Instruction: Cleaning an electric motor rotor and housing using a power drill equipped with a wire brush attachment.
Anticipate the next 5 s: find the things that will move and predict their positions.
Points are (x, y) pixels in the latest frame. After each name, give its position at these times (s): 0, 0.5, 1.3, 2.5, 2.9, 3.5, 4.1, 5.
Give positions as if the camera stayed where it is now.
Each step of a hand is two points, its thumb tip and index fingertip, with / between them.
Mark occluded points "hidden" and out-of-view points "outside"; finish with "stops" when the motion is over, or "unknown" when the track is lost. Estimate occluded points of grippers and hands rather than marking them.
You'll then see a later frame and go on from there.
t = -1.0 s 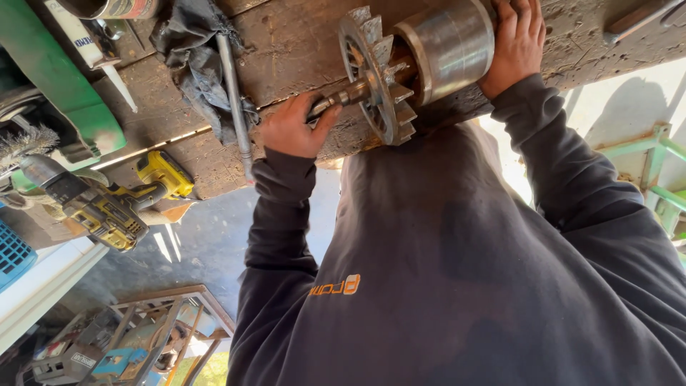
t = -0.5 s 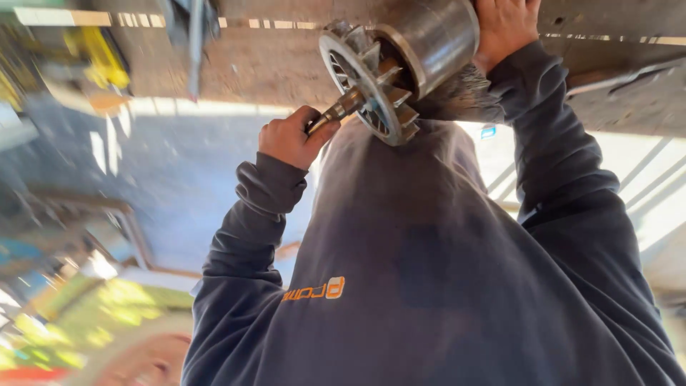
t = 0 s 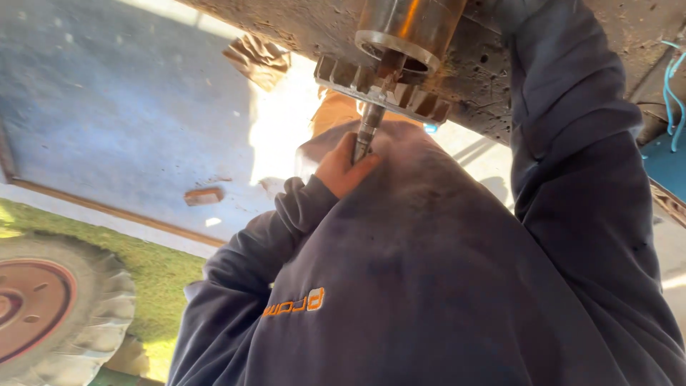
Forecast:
steel motor rotor with shaft and fan: (404, 38) (406, 37) (399, 13) outside stops
left hand: (372, 156)/(361, 147) (369, 156)/(367, 152) (369, 114)/(363, 110) (267, 23)/(267, 24) (266, 65)/(262, 67) (275, 42)/(271, 37) outside outside
right hand: (463, 29)/outside (506, 86)/(524, 62) outside outside unknown

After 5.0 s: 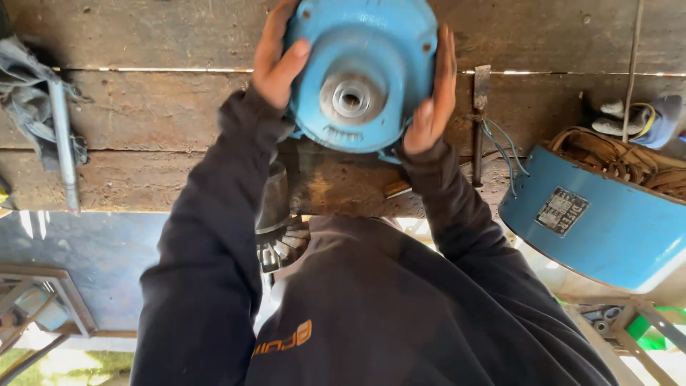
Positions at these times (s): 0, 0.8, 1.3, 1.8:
round blue motor end cover: (359, 75) (362, 150) (266, 328) (245, 316)
left hand: (308, 50)/outside (220, 143)/(239, 141) (162, 330)/(200, 316) (169, 321)/(198, 303)
right hand: (428, 105)/(443, 41) (499, 150)/(459, 105) (369, 327)/(340, 280) (342, 300)/(301, 266)

